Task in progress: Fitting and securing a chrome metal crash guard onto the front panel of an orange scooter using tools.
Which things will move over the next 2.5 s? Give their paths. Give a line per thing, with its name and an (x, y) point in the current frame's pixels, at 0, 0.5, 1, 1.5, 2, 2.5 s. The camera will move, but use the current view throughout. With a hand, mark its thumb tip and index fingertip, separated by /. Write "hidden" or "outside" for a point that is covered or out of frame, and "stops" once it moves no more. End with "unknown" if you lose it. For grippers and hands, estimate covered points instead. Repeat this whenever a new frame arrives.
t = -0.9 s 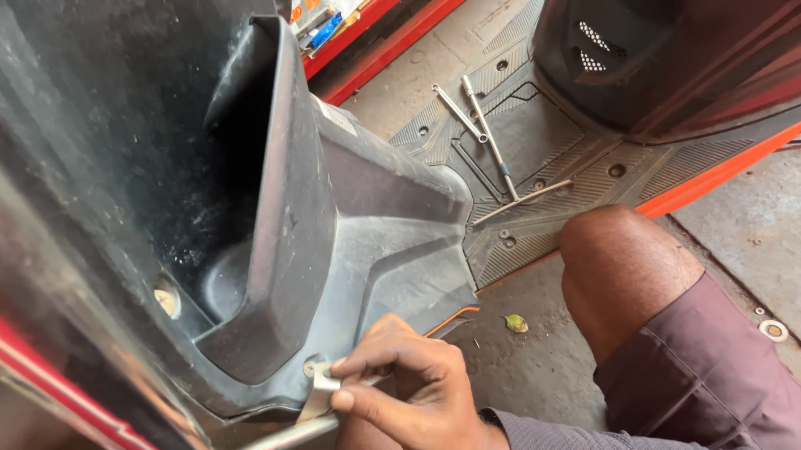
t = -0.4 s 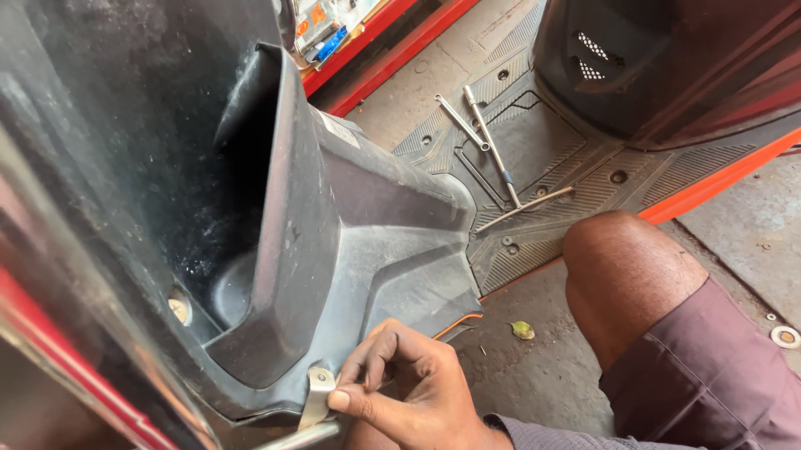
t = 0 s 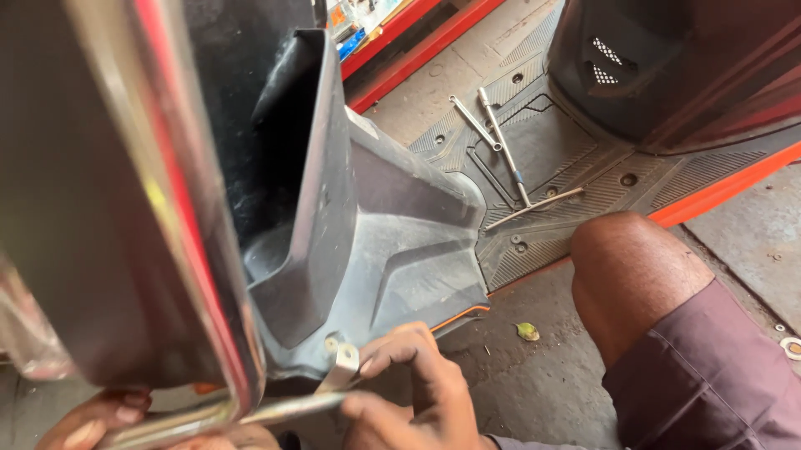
chrome metal crash guard: (225, 319) (244, 297) (267, 315) (260, 316) (245, 328) (237, 326)
right hand: (355, 390)/(372, 371) (358, 389)/(367, 330) (353, 403)/(350, 342) (355, 417)/(356, 358) (353, 426)/(360, 398) (347, 432)/(351, 411)

